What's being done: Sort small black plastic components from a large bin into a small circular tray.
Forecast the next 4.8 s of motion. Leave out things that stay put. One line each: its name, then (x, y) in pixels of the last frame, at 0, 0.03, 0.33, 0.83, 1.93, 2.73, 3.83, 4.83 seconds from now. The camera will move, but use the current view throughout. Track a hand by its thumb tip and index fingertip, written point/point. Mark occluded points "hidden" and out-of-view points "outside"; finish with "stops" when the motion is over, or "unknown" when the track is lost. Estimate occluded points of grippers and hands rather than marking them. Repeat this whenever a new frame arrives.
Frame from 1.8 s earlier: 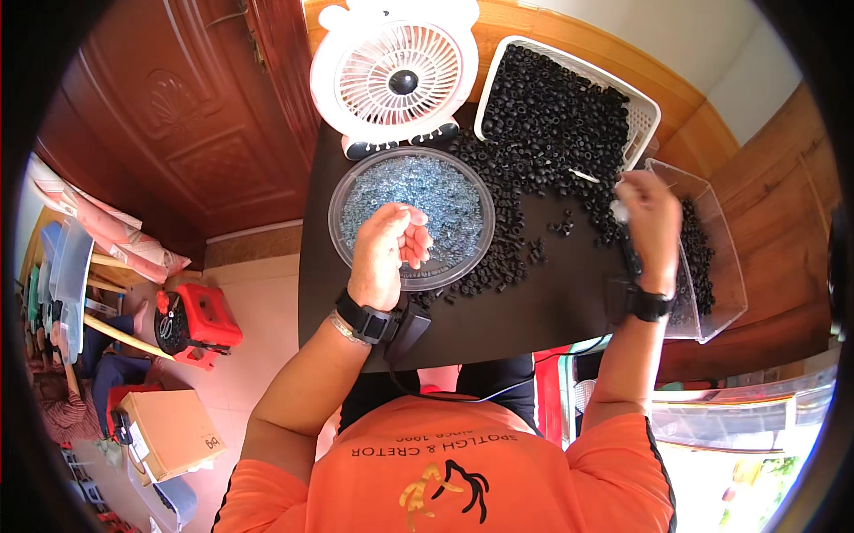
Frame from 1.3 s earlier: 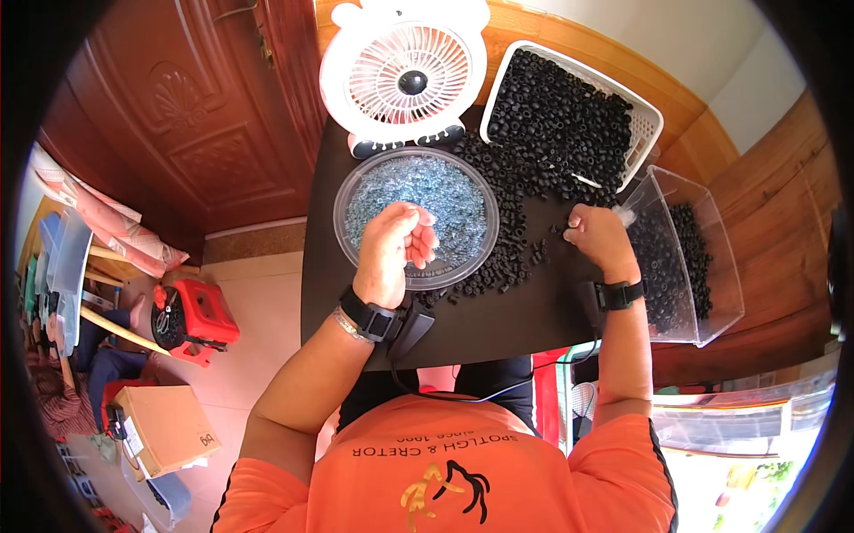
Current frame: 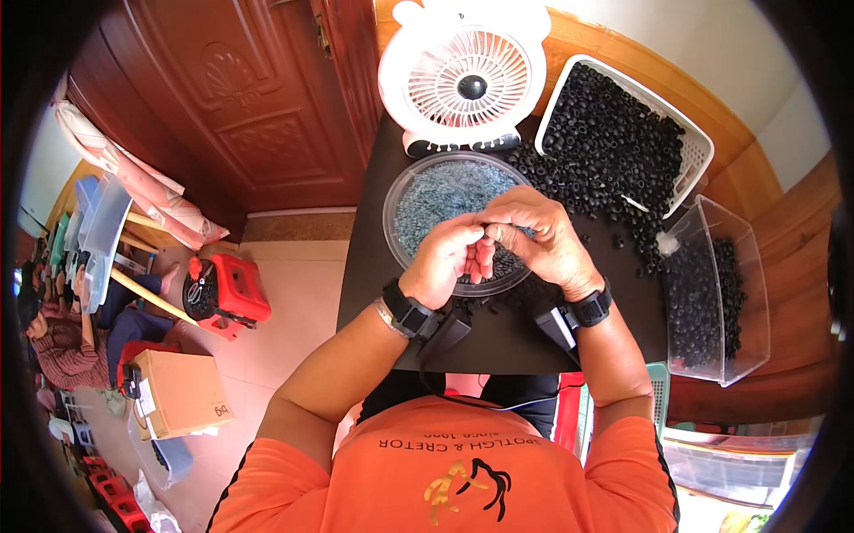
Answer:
small black plastic cap: (483, 225) (483, 224) (483, 223) (458, 204) (475, 216) (488, 223) (474, 228) (496, 232)
left hand: (477, 229)/(491, 235) (474, 227)/(488, 234) (474, 221)/(485, 230) (448, 206)/(461, 211) (464, 214)/(473, 218) (479, 222)/(491, 229) (461, 225)/(478, 228) (481, 230)/(495, 236)
right hand: (489, 241)/(488, 223) (487, 241)/(487, 221) (487, 237)/(487, 213) (500, 229)/(501, 216) (503, 210)/(502, 201) (503, 213)/(505, 203) (549, 211)/(547, 202) (581, 228)/(580, 222)

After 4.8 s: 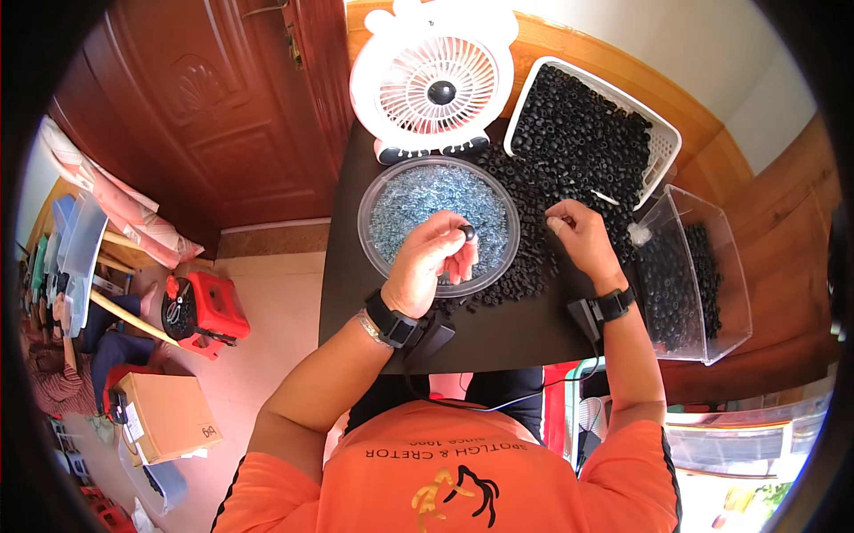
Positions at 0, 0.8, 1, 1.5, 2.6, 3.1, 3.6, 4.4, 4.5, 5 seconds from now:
small black plastic cap: (468, 232) (479, 244) (479, 245) (483, 251) (475, 246) (471, 242) (475, 246) stops
small black plastic insert: hidden (493, 237) (491, 239) (491, 246) (476, 241) (472, 234) (477, 238) hidden hidden hidden
left hand: (454, 231)/(468, 236) (480, 253)/(479, 247) (480, 255)/(480, 249) (482, 260)/(479, 257) (470, 246)/(479, 251) (463, 241)/(471, 245) (466, 240)/(479, 250) (459, 236)/(477, 245) (459, 233)/(476, 245) (464, 241)/(480, 254)
right hand: (551, 224)/(550, 218) (497, 222)/(492, 230) (496, 225)/(491, 234) (493, 234)/(494, 244) (477, 228)/(481, 234) (468, 257)/(475, 226) (475, 254)/(483, 230) (468, 255)/(472, 231) (468, 255)/(473, 229) (476, 257)/(480, 235)

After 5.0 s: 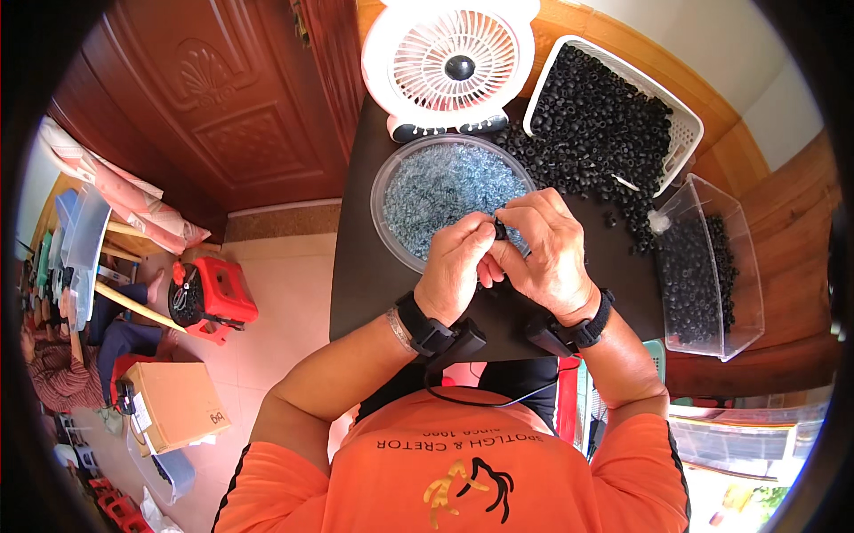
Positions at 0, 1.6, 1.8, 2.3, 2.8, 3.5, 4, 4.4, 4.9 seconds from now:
small black plastic cap: hidden hidden hidden hidden (487, 217) (448, 192) (451, 198) (457, 200) (487, 219)
left hand: (487, 223)/(502, 237) (476, 212)/(489, 227) (474, 212)/(488, 226) (475, 210)/(486, 225) (476, 211)/(488, 219) (442, 192)/(453, 199) (442, 194)/(453, 202) (448, 196)/(457, 200) (485, 220)/(491, 223)
right hand: (499, 240)/(506, 218) (731, 228)/(741, 221) (656, 230)/(658, 223) (595, 215)/(601, 205) (487, 231)/(489, 208) (491, 252)/(492, 229) (485, 236)/(485, 226) (493, 212)/(492, 202) (500, 204)/(497, 212)

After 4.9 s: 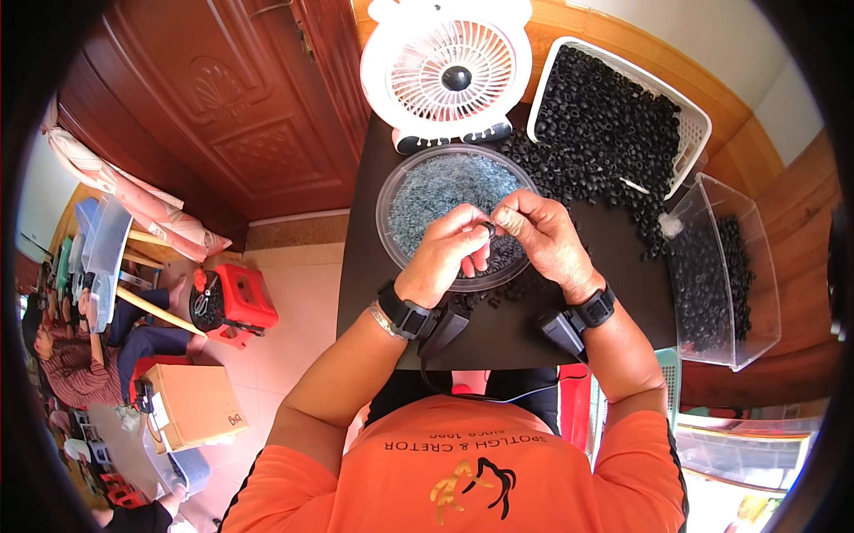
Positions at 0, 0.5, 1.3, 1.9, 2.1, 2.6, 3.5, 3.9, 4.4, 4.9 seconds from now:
small black plastic cap: (487, 229) (469, 220) (475, 222) (498, 236) (499, 236) (497, 232) (497, 235) (493, 233) (488, 226) (493, 232)
left hand: (484, 230)/(492, 233) (461, 212)/(474, 214) (465, 220)/(476, 227) (490, 234)/(501, 236) (491, 233)/(502, 235) (491, 233)/(499, 229) (492, 236)/(497, 234) (488, 233)/(496, 241) (479, 224)/(494, 228) (480, 226)/(500, 245)
right hand: (499, 214)/(497, 221) (474, 245)/(476, 204) (575, 217)/(576, 209) (511, 217)/(499, 203) (511, 216)/(499, 205) (515, 222)/(509, 215) (512, 227)/(512, 219) (502, 231)/(500, 225) (482, 242)/(487, 210) (486, 244)/(492, 214)

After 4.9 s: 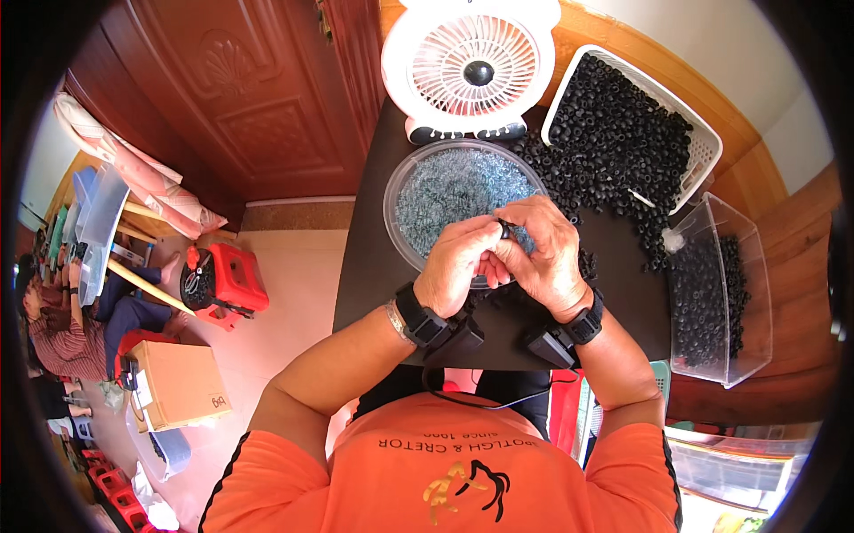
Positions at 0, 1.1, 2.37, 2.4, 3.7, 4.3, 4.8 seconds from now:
small black plastic cap: hidden hidden (501, 219) (500, 219) (465, 198) (466, 201) (459, 196)
left hand: (492, 223)/(510, 245) (484, 213)/(501, 230) (489, 215)/(495, 222) (489, 217)/(496, 223) (455, 195)/(469, 204) (455, 200)/(468, 206) (448, 195)/(461, 199)
right hand: (496, 242)/(505, 212) (787, 240)/(800, 247) (503, 231)/(500, 212) (501, 231)/(498, 212) (526, 219)/(527, 208) (503, 236)/(504, 227) (496, 238)/(496, 232)

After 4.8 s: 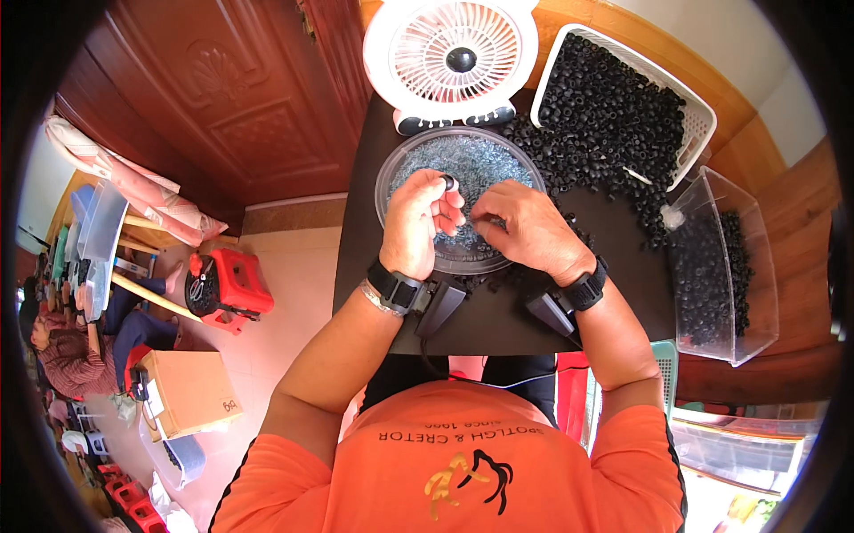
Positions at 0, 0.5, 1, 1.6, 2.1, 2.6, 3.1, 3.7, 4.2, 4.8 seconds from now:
small black plastic cap: (448, 183) (440, 177) (439, 177) (443, 180) (460, 188) (478, 203) (477, 198) (482, 201) (474, 197) (464, 191)
left hand: (437, 182)/(451, 186) (430, 176)/(442, 179) (428, 175)/(442, 182) (433, 176)/(445, 182) (452, 185)/(463, 187) (473, 201)/(483, 203) (471, 198)/(480, 198) (476, 201)/(487, 198) (472, 200)/(484, 200) (454, 189)/(467, 197)
right hand: (490, 223)/(489, 216) (474, 244)/(468, 240) (485, 230)/(481, 223) (475, 218)/(479, 211) (497, 189)/(499, 199) (492, 194)/(493, 199) (499, 181)/(499, 192) (495, 189)/(501, 193) (481, 186)/(489, 201) (590, 183)/(594, 179)

